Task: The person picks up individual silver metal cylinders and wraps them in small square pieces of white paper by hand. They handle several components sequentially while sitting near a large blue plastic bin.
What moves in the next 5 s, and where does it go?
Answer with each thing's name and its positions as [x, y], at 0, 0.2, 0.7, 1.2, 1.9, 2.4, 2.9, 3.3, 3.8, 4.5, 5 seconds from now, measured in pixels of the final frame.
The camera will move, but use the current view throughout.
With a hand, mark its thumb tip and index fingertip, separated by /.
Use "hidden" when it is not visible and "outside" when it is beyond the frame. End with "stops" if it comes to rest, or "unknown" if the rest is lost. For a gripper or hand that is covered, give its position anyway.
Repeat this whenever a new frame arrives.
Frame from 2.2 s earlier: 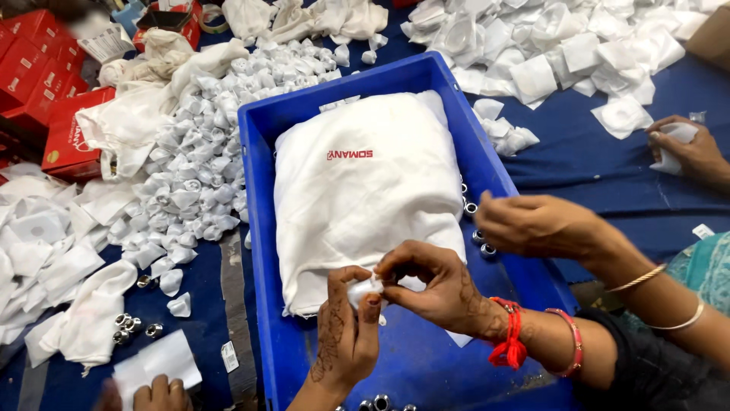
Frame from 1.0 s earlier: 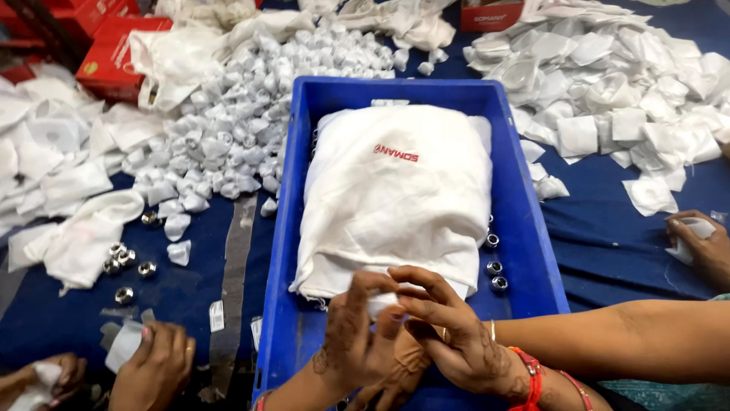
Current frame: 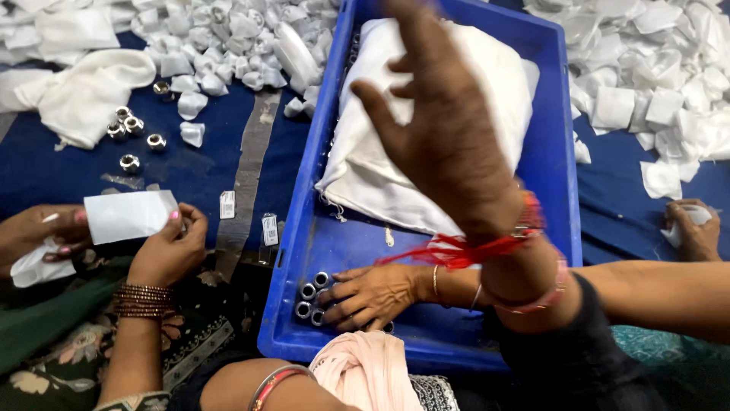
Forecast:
white cloth drawstring bag: [416, 126] [416, 126] [416, 126] [435, 120] [434, 114] [445, 109] [441, 107] [438, 111] [444, 112] [439, 111] [445, 115]
left hand: [171, 210]/[175, 208] [177, 203]/[180, 202] [136, 156]/[161, 134] [412, 208]/[424, 180] [401, 135]/[402, 132] [423, 99]/[418, 93] [432, 117]/[425, 114] [429, 124]/[422, 121] [428, 125]/[422, 121] [424, 124]/[427, 115] [423, 109]/[421, 102]
right hand: [361, 101]/[390, 19] [390, 163]/[398, 99] [385, 328]/[373, 297] [380, 349]/[371, 334] [410, 281]/[392, 259] [411, 156]/[420, 107] [412, 169]/[416, 131] [447, 153]/[435, 142] [418, 171]/[420, 134] [445, 182]/[423, 164] [378, 219]/[390, 184]

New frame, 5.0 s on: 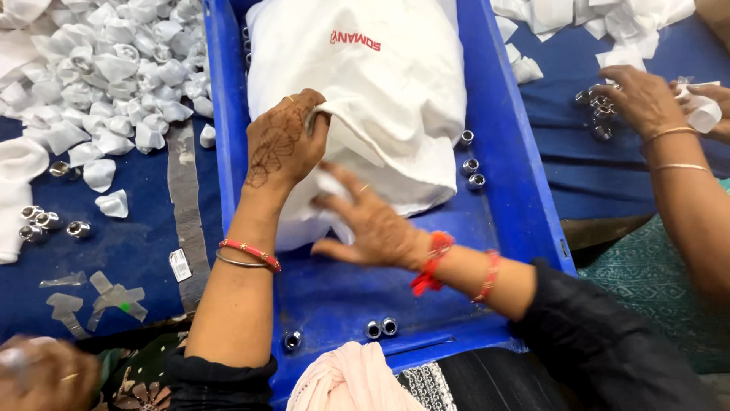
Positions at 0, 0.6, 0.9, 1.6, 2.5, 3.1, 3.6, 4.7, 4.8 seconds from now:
white cloth drawstring bag: [356, 103] [353, 87] [361, 101] [355, 97] [376, 93] [376, 93] [376, 93] [370, 91] [368, 94]
bunch of white paper squares: hidden hidden hidden [428, 240] [383, 151] [388, 154] [320, 183] [295, 196] [305, 199]
left hand: [322, 112]/[318, 105] [358, 147]/[359, 130] [361, 172]/[366, 158] [341, 164]/[347, 154] [412, 149]/[390, 109] [412, 170]/[395, 133] [324, 195]/[322, 167] [305, 218]/[295, 180] [300, 204]/[301, 186]
right hand: [323, 241]/[320, 203] [357, 120]/[349, 100] [360, 128]/[353, 108] [437, 220]/[410, 223] [416, 180]/[415, 108] [427, 142]/[420, 143] [418, 225]/[405, 132] [355, 159]/[340, 128] [355, 155]/[339, 122]

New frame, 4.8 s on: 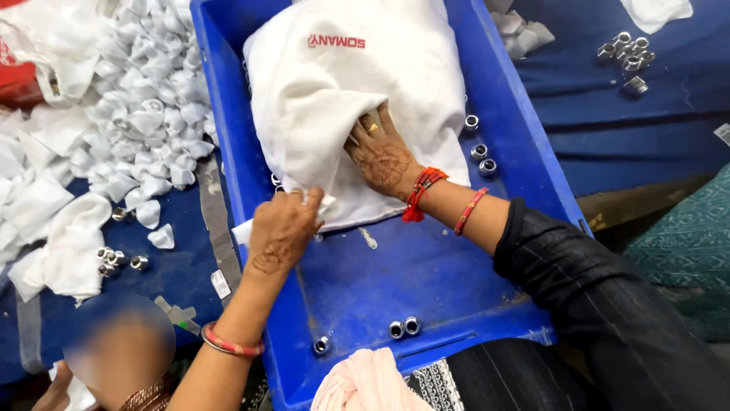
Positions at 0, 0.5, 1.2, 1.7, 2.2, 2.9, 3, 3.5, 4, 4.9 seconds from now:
white cloth drawstring bag: [356, 97] [365, 94] [379, 82] [376, 65] [362, 77] outside outside hidden hidden [79, 4]
bunch of white paper squares: [314, 208] [279, 197] [326, 229] [338, 158] [308, 133] [283, 120] [290, 128] [302, 141] [324, 155] [335, 173]
left hand: [311, 213]/[308, 197] [301, 190]/[291, 187] [351, 234]/[330, 185] [333, 148]/[333, 134] [326, 138]/[314, 118] [310, 118]/[291, 101] [317, 125]/[301, 109] [317, 141]/[311, 124] [332, 164]/[327, 146] [345, 184]/[342, 161]
right hand: [359, 157]/[339, 128] [334, 229]/[346, 192] [392, 224]/[381, 230] [405, 347]/[376, 331] [367, 222]/[325, 174] outside outside [664, 47]/[636, 37] outside outside

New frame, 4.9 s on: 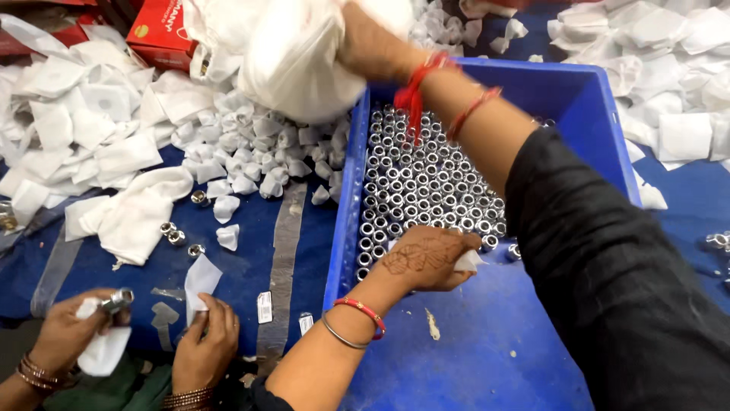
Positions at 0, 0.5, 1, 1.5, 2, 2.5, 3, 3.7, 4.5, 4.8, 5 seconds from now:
white cloth drawstring bag: [310, 51] [308, 44] [330, 64] [402, 97] stops
bunch of white paper squares: [465, 260] [469, 270] [464, 259] [423, 209] [458, 255] [479, 265] [483, 259] [469, 266] [471, 270] [461, 256] [463, 261]
white paper square: hidden hidden hidden hidden hidden hidden hidden [531, 228] [516, 275] [506, 245] [497, 237]
left hand: [474, 274]/[475, 251] [482, 278]/[466, 268] [469, 274]/[472, 246] [450, 186]/[432, 188] [482, 237]/[468, 229] [491, 271]/[488, 231] [495, 262]/[487, 240] [475, 262]/[477, 247] [506, 277]/[489, 265] [499, 257]/[477, 257] [495, 251]/[480, 256]
right hand: [334, 52]/[329, 29] [363, 7]/[367, 2] [393, 72]/[380, 6] [504, 300]/[490, 277] [488, 262]/[490, 254] [520, 239]/[516, 235] [507, 246]/[514, 241] [560, 213]/[553, 210] [521, 259]/[516, 239] [507, 275]/[520, 256] [515, 254]/[518, 253]

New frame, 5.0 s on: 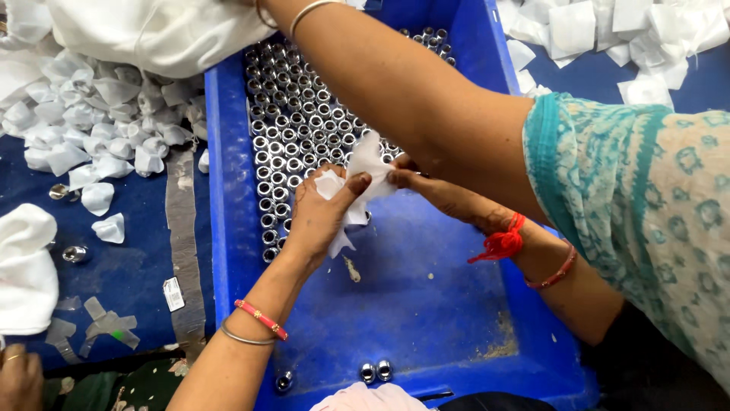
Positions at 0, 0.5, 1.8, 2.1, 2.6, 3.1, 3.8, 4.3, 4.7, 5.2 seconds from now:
bunch of white paper squares: [338, 196] [294, 180] [359, 210] [375, 222] [379, 231] [364, 222] [370, 228] [363, 232] [390, 240] [393, 243]
white paper square: [371, 166] [323, 144] [353, 162] [358, 183] [397, 185] [357, 176] [374, 178] [354, 180] [375, 183] [377, 183]
silver metal cylinder: hidden hidden [401, 187] [395, 185] [391, 188] [357, 185] [368, 180] [354, 183] [375, 185] [377, 186]
left hand: [367, 181]/[355, 188] [323, 150]/[318, 146] [377, 179]/[358, 173] [404, 207]/[398, 188] [406, 209]/[398, 188] [368, 190]/[367, 173] [361, 176]/[376, 176] [339, 179]/[356, 171] [368, 189]/[380, 184] [379, 190]/[388, 185]
right hand: [390, 180]/[396, 177] [374, 198]/[369, 178] [410, 186]/[412, 175] [387, 185]/[405, 164] [275, 41]/[264, 56] [336, 32]/[334, 36] [397, 186]/[392, 170] [383, 224]/[370, 191] [399, 192]/[399, 178] [395, 197]/[382, 165]

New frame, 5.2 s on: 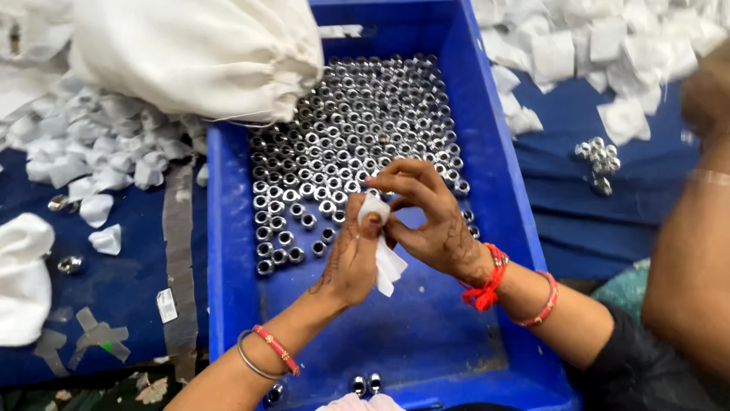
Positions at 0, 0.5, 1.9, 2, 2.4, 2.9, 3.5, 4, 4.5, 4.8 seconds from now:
bunch of white paper squares: [388, 268] [379, 259] [363, 230] [366, 229] [361, 245] [350, 236] [355, 222] [352, 246] [330, 228] [336, 234]
white paper square: hidden hidden [376, 194] [396, 170] [392, 169] [371, 190] [377, 207] [365, 179] [311, 172] [313, 174]
left hand: [375, 217]/[384, 212] [393, 237]/[382, 225] [378, 206]/[367, 196] [381, 216]/[367, 207] [371, 227]/[372, 201] [359, 197]/[357, 190] [386, 221]/[359, 210] [359, 203]/[362, 199] [315, 172]/[312, 166] [320, 172]/[320, 169]
right hand: [391, 223]/[379, 193] [344, 208]/[340, 217] [412, 174]/[401, 165] [433, 151]/[426, 150] [416, 164]/[422, 157] [402, 180]/[398, 164] [397, 200]/[390, 179] [394, 182]/[403, 173] [429, 198]/[421, 191] [410, 202]/[406, 190]

